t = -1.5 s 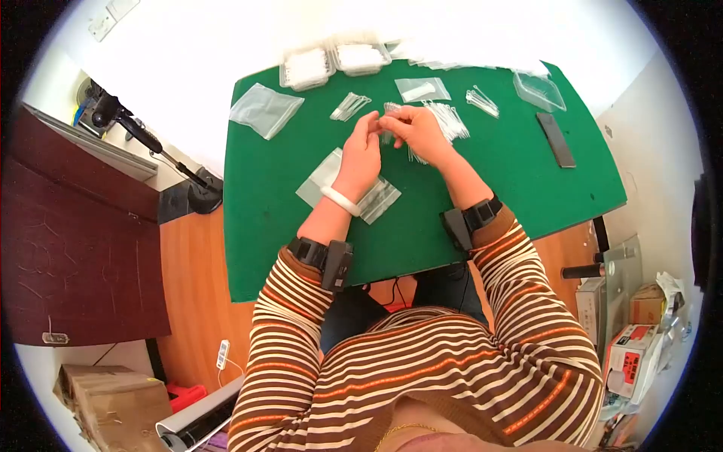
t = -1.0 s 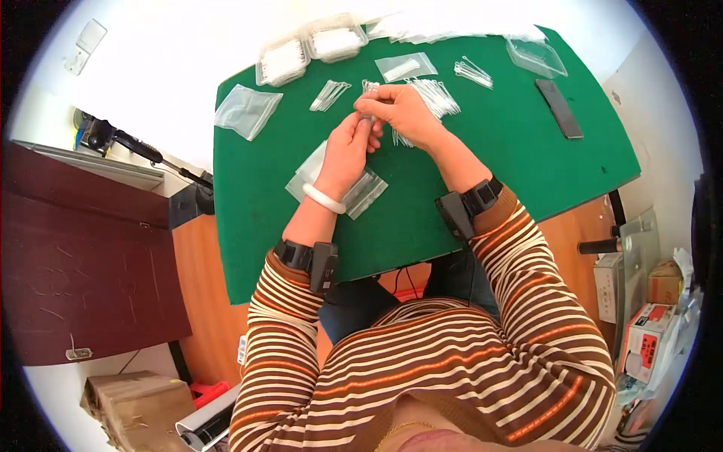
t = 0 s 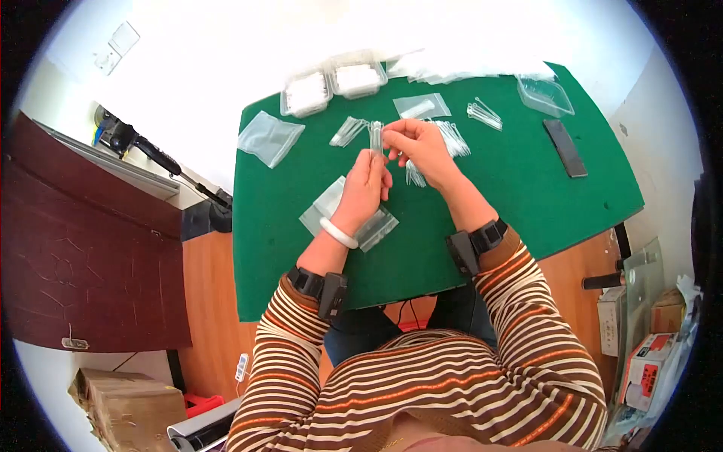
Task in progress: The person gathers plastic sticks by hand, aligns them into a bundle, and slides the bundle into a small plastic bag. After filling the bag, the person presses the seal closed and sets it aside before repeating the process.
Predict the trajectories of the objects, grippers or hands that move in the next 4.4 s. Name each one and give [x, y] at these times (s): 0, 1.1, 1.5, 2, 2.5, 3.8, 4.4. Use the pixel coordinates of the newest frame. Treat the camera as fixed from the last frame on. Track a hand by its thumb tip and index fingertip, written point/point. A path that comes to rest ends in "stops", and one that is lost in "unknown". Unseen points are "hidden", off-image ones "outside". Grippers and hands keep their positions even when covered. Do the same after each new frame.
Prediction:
bundle of clear plastic sticks: [376, 140] [381, 147] [387, 146] [383, 157] [377, 160] [384, 148] [391, 148]
left hand: [380, 157]/[385, 166] [381, 158]/[393, 161] [391, 167]/[394, 173] [388, 170]/[388, 171] [382, 175]/[378, 164] [391, 168]/[397, 172] [393, 168]/[401, 171]
right hand: [385, 132]/[383, 133] [382, 137]/[380, 144] [381, 144]/[383, 150] [377, 152]/[374, 151] [374, 162]/[374, 161] [382, 146]/[384, 155] [386, 143]/[381, 148]

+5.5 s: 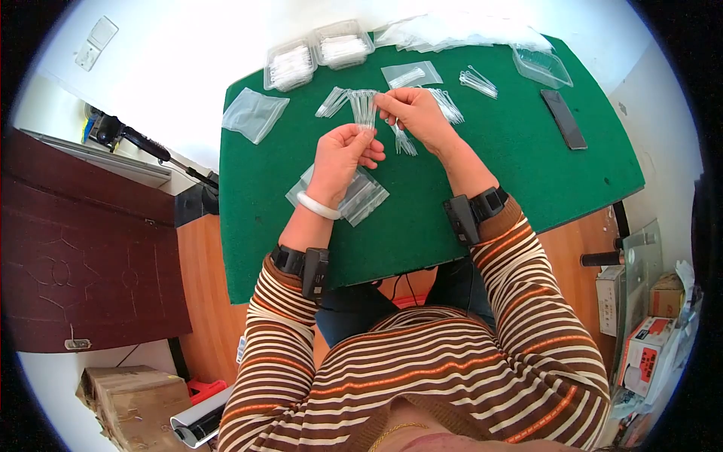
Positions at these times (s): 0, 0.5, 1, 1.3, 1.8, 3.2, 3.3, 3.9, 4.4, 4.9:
bundle of clear plastic sticks: [364, 113] [366, 113] [369, 111] [365, 111] [366, 113] [378, 127] [370, 112] [353, 107] [362, 111] [371, 114]
left hand: [371, 130]/[377, 136] [372, 130]/[375, 137] [374, 130]/[379, 138] [370, 130]/[375, 140] [371, 130]/[377, 139] [384, 137]/[393, 149] [377, 132]/[385, 142] [361, 124]/[367, 130] [368, 128]/[375, 134] [375, 132]/[382, 137]

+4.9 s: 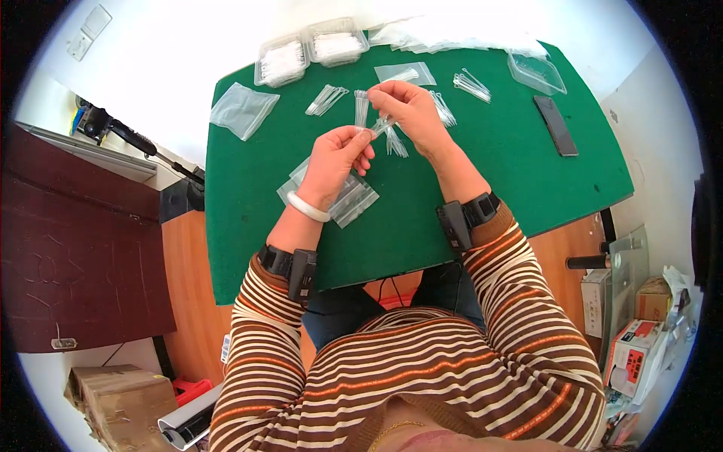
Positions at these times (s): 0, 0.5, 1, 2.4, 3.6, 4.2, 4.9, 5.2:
right hand: [372, 94]/[371, 96] [375, 93]/[377, 99] [374, 90]/[375, 96] [374, 94]/[373, 96] [476, 93]/[483, 90] [547, 129]/[564, 125] [549, 130]/[569, 125] unknown

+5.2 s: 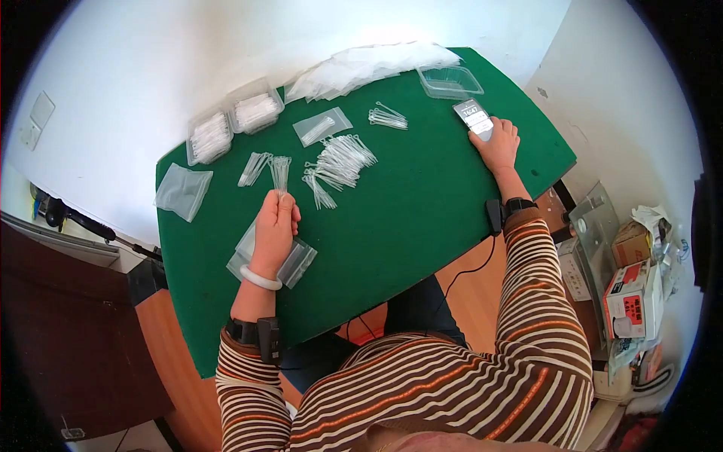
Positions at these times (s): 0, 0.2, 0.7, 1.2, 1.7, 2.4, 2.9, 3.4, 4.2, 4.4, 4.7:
bundle of clear plastic sticks: [279, 176] [279, 176] [279, 176] [272, 172] [270, 171] [282, 171] [290, 174] [289, 176] [291, 187] [288, 176] [285, 179]

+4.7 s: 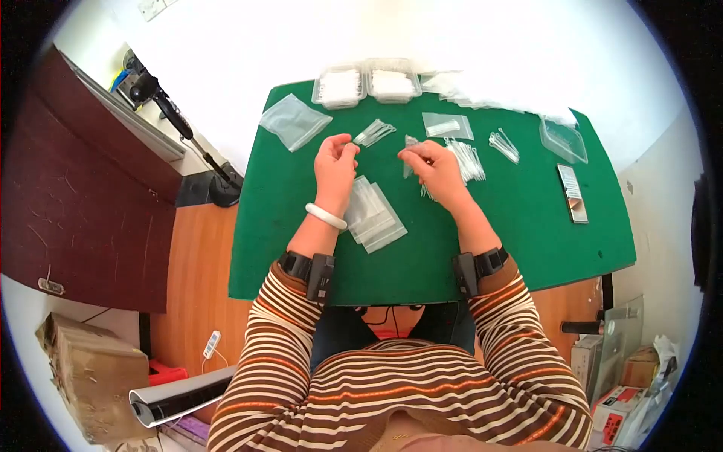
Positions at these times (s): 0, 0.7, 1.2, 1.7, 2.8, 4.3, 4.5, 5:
small clear zip bag: [361, 205] [361, 205] [360, 218] [349, 204] [341, 163] [361, 197] [369, 201] [365, 205]
left hand: [352, 143]/[351, 138] [382, 227]/[386, 185] [374, 215]/[377, 191] [360, 197]/[361, 167] [331, 149]/[335, 152] [359, 178]/[358, 170] [370, 180]/[372, 174] [380, 184]/[383, 180]

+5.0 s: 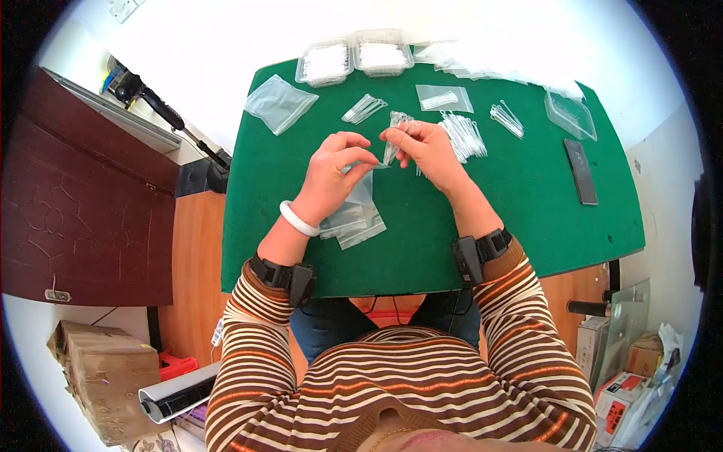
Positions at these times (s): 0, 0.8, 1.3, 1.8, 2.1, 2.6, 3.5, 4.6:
bundle of clear plastic sticks: [394, 138] [394, 138] [397, 134] [394, 137] [391, 140] [387, 139] [358, 171] [380, 165]
small clear zip bag: [354, 189] [362, 192] [366, 196] [360, 196] [358, 196] [367, 187] [356, 175] [377, 159]
left hand: [369, 166]/[371, 160] [373, 169]/[371, 164] [375, 172]/[376, 166] [376, 173]/[376, 168] [374, 171]/[374, 167] [374, 165]/[376, 159] [352, 144]/[355, 136] [358, 145]/[366, 146]
right hand: [389, 133]/[384, 140] [389, 136]/[383, 142] [395, 127]/[387, 134] [389, 133]/[384, 140] [384, 136]/[379, 145] [382, 143]/[377, 150] [374, 156]/[365, 142] [393, 132]/[390, 134]

